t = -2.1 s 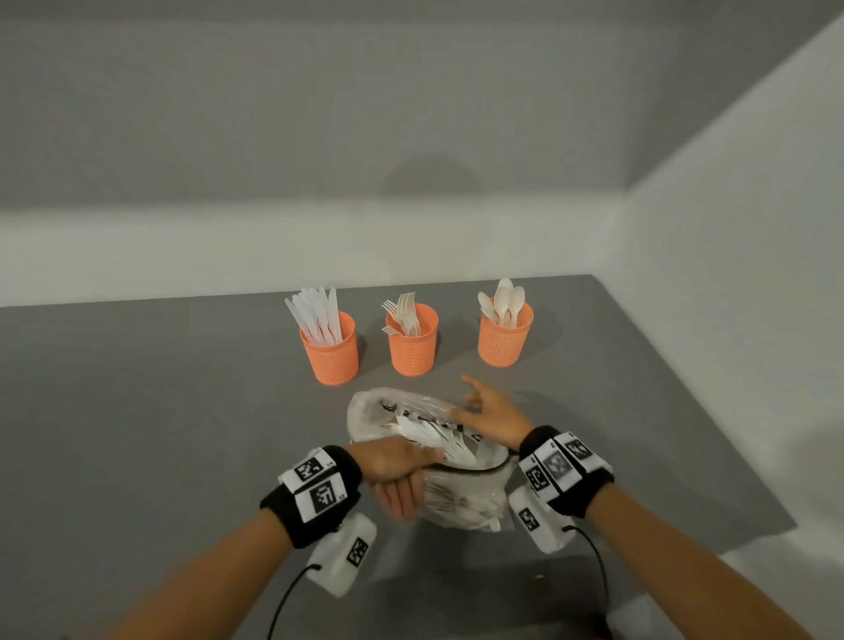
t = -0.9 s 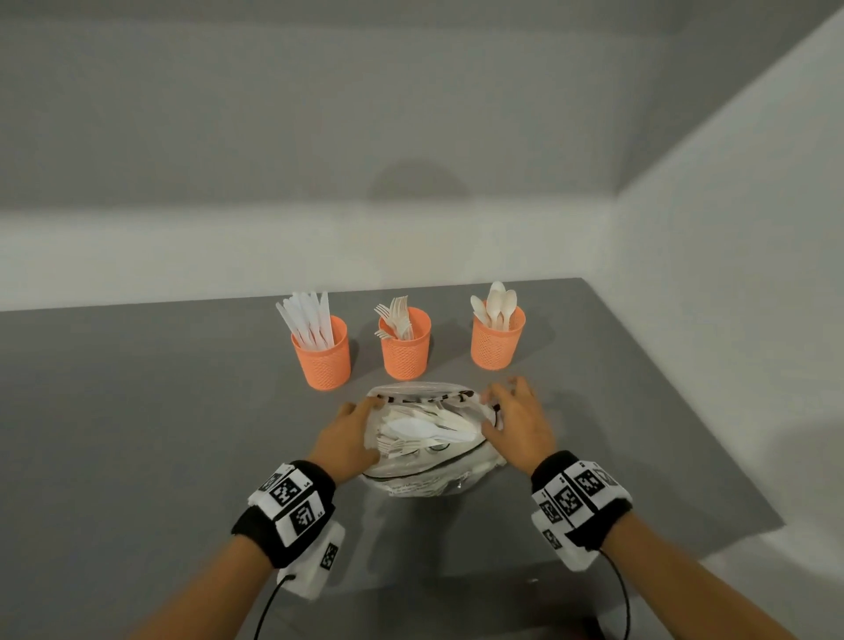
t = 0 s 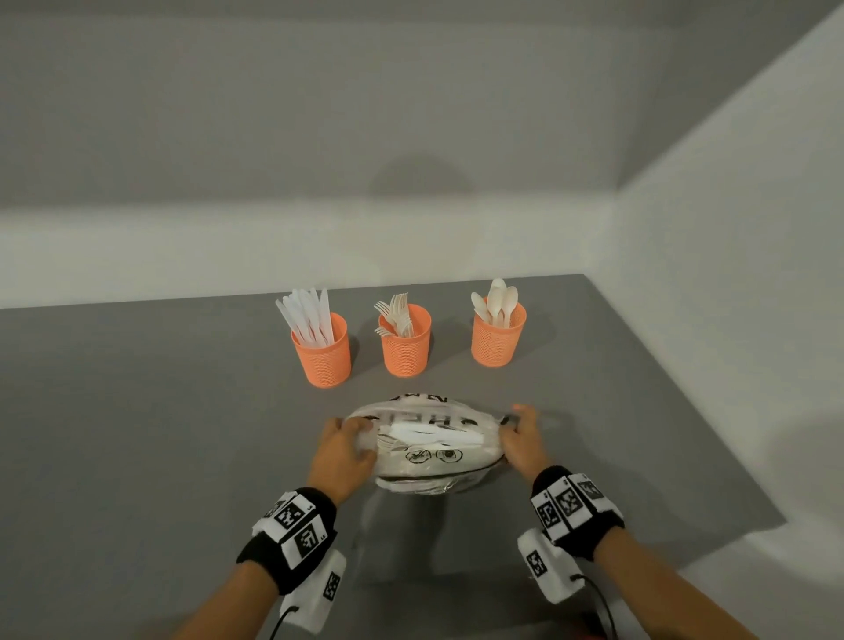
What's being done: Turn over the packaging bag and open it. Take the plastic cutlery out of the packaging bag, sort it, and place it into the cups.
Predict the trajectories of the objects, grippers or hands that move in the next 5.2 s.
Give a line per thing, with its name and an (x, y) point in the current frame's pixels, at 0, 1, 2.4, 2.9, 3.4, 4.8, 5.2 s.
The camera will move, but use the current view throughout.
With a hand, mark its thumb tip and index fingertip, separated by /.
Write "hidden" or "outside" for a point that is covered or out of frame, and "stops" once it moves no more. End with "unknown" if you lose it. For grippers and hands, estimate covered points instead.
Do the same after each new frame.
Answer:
clear printed plastic bag: (430, 445) (427, 437) (444, 439) (478, 435) (525, 428) (546, 413) (546, 413)
bunch of white plastic cutlery: (433, 433) (419, 420) (436, 419) (469, 411) (516, 391) (417, 329) (384, 354)
left hand: (368, 452)/(368, 426) (371, 423)/(390, 399) (396, 433)/(401, 389) (426, 428)/(434, 381) (478, 410)/(478, 361) (390, 315)/(420, 337) (405, 344)/(406, 345)
right hand: (503, 430)/(496, 413) (436, 438)/(440, 412) (451, 442)/(453, 409) (485, 440)/(483, 412) (527, 423)/(520, 395) (385, 331)/(393, 322) (370, 386)/(366, 373)

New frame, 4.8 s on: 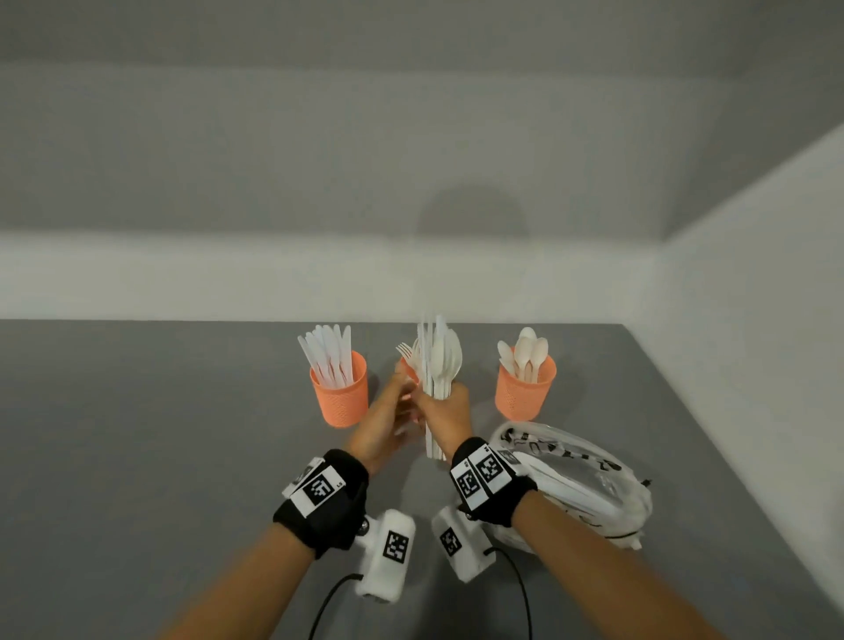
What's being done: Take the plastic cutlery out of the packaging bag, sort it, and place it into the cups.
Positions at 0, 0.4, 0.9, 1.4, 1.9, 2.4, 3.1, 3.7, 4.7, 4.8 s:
bunch of white plastic cutlery: (437, 383) (400, 406) (413, 400) (426, 409) (445, 409) (445, 417) (442, 418) (437, 413) (443, 403) (443, 404)
few white plastic knives: hidden hidden hidden hidden (385, 399) (397, 378) (392, 357) (395, 356) (330, 327) (336, 343)
left hand: (409, 367)/(440, 392) (423, 397)/(424, 398) (396, 358)/(399, 367) (403, 375)/(412, 381) (380, 356)/(395, 366) (419, 378)/(420, 385) (428, 348)/(414, 367) (429, 346)/(420, 359) (348, 299)/(345, 330) (360, 321)/(348, 335)
right hand: (403, 383)/(413, 371) (383, 438)/(380, 425) (385, 400)/(384, 406) (404, 408)/(395, 410) (419, 408)/(415, 408) (419, 413)/(416, 413) (415, 428)/(420, 425) (408, 406)/(416, 414) (418, 394)/(429, 413) (420, 395)/(430, 412)

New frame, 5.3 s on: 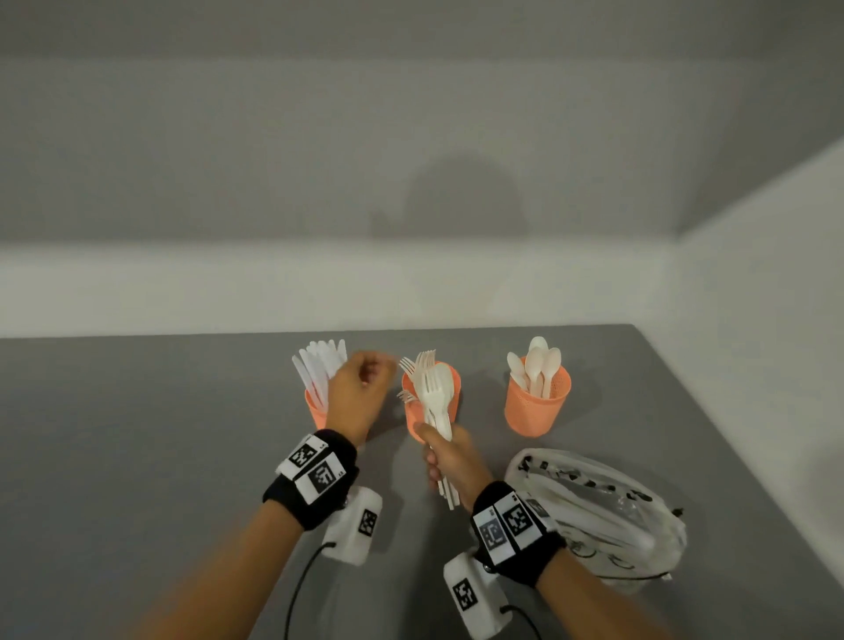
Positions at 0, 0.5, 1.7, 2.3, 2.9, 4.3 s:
bunch of white plastic cutlery: (438, 426) (443, 431) (447, 446) (446, 444) (441, 436) (448, 435)
few white plastic forks: hidden hidden (410, 407) (414, 402) (373, 405) (404, 400)
left hand: (390, 357)/(388, 360) (432, 407)/(419, 408) (430, 409)/(421, 389) (425, 409)/(412, 394) (403, 381)/(403, 389) (460, 389)/(440, 367)
right hand: (417, 423)/(421, 435) (422, 441)/(415, 439) (430, 462)/(425, 446) (420, 460)/(423, 449) (418, 441)/(428, 453) (414, 425)/(430, 455)

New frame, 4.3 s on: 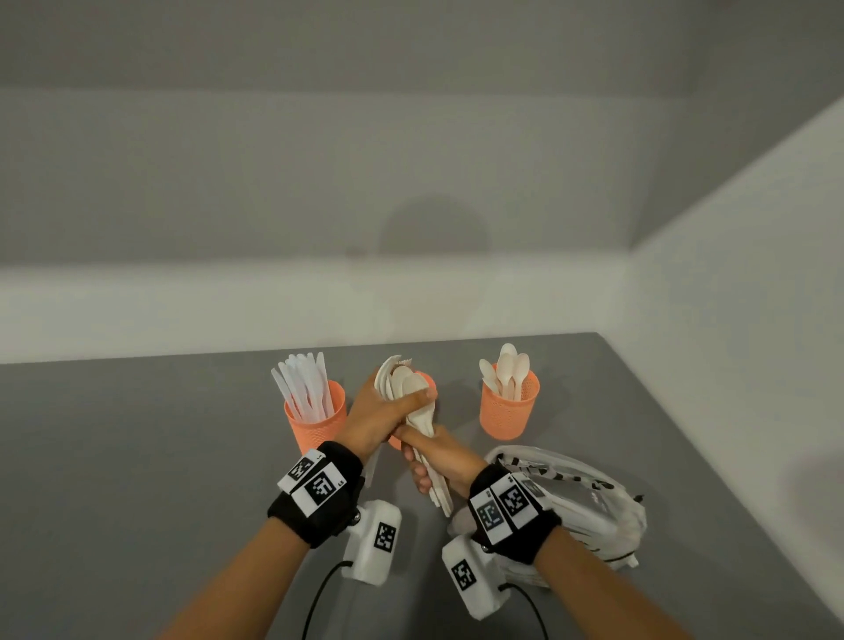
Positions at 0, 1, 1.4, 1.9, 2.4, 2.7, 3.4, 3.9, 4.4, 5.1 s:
clear printed plastic bag: (570, 507) (570, 507) (570, 507) (570, 507) (570, 507) (570, 507) (570, 507) (541, 516) (544, 520) (532, 521)
bunch of white plastic cutlery: (423, 431) (557, 316) (523, 360) (501, 370) (509, 375) stops
few white plastic forks: (382, 402) (369, 328) (391, 370) (411, 386) stops
bunch of white plastic cutlery: hidden hidden hidden hidden hidden hidden hidden (532, 511) (540, 503) (512, 497)
left hand: (434, 389)/(415, 371) (367, 287)/(380, 321) (395, 346)/(397, 349) (416, 358)/(407, 364) (385, 388)/(391, 371) (382, 418)/(386, 407) (384, 381)/(387, 383) (396, 366)/(396, 349) (520, 475)/(522, 460) (485, 467)/(500, 449)
right hand: (392, 425)/(408, 453) (531, 292)/(537, 318) (508, 347)/(522, 339) (513, 366)/(497, 349) (518, 355)/(507, 350) (509, 409)/(508, 419) (556, 499)/(538, 496) (543, 516)/(540, 499) (535, 523)/(534, 477) (529, 528)/(522, 483)

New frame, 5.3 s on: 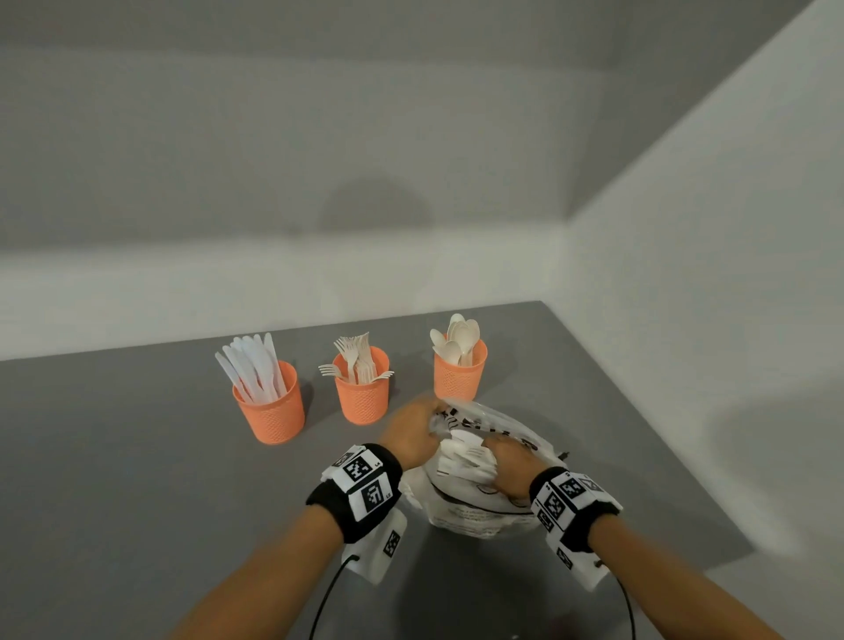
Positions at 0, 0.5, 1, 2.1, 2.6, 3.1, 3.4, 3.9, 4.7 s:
clear printed plastic bag: (480, 472) (481, 476) (478, 477) (504, 459) stops
bunch of white plastic cutlery: (467, 457) (472, 459) (488, 423) (360, 367) (343, 401) (355, 386) (357, 390) stops
few white plastic knives: hidden hidden hidden hidden hidden hidden (325, 380) (288, 373) (285, 388)
left hand: (440, 429)/(450, 408) (434, 429)/(449, 408) (442, 426)/(448, 403) (374, 364)/(374, 361) (358, 361)/(369, 380) (338, 352)/(325, 351) (314, 339)/(306, 353) (271, 340)/(288, 342) (287, 352)/(295, 357)
right hand: (471, 473)/(467, 434) (483, 476)/(482, 467) (484, 448)/(478, 433) (347, 371)/(342, 363) (312, 416)/(311, 423) (337, 401)/(335, 391) (330, 387)/(333, 381) (339, 386)/(340, 387) (346, 376)/(339, 401)

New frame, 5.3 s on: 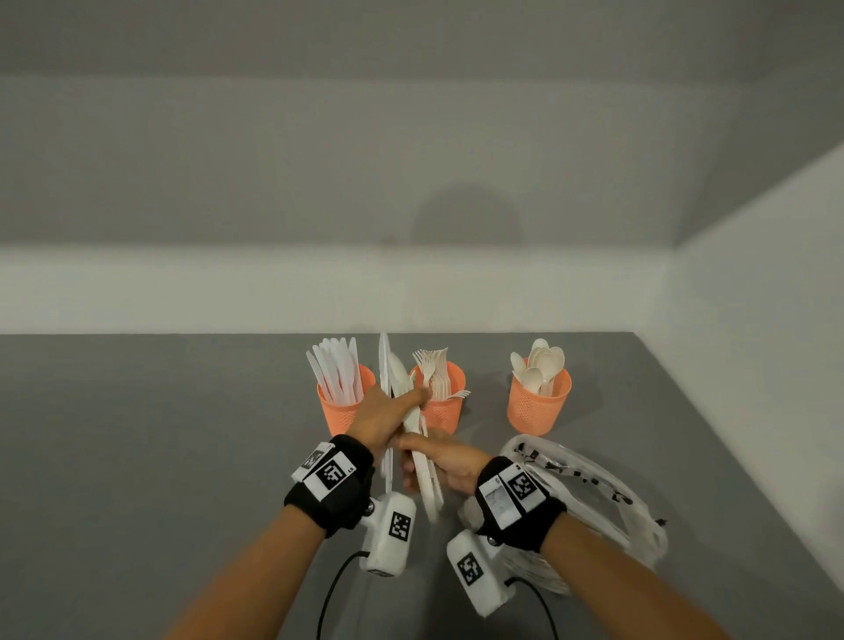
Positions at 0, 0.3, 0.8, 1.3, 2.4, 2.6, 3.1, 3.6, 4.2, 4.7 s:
bunch of white plastic cutlery: (417, 433) (435, 418) (440, 420) (449, 414) (444, 413) (445, 415) (449, 404) (448, 408) (445, 412) (459, 435)
few white plastic knives: (386, 402) (388, 404) (391, 398) (403, 403) (384, 404) (372, 408) (313, 318) (339, 359) (337, 367) (337, 367)
left hand: (430, 391)/(423, 406) (424, 366)/(413, 394) (426, 373)/(416, 396) (422, 384)/(429, 401) (397, 392)/(404, 402) (390, 389)/(390, 398) (330, 294)/(333, 328) (352, 349)/(351, 357) (431, 355)/(417, 358) (431, 390)/(449, 386)
right hand: (391, 443)/(394, 450) (421, 399)/(412, 423) (425, 404)/(416, 424) (433, 405)/(425, 412) (422, 406)/(413, 413) (422, 410)/(422, 416) (440, 379)/(426, 387) (436, 391)/(426, 401) (435, 405)/(432, 402) (461, 400)/(437, 423)

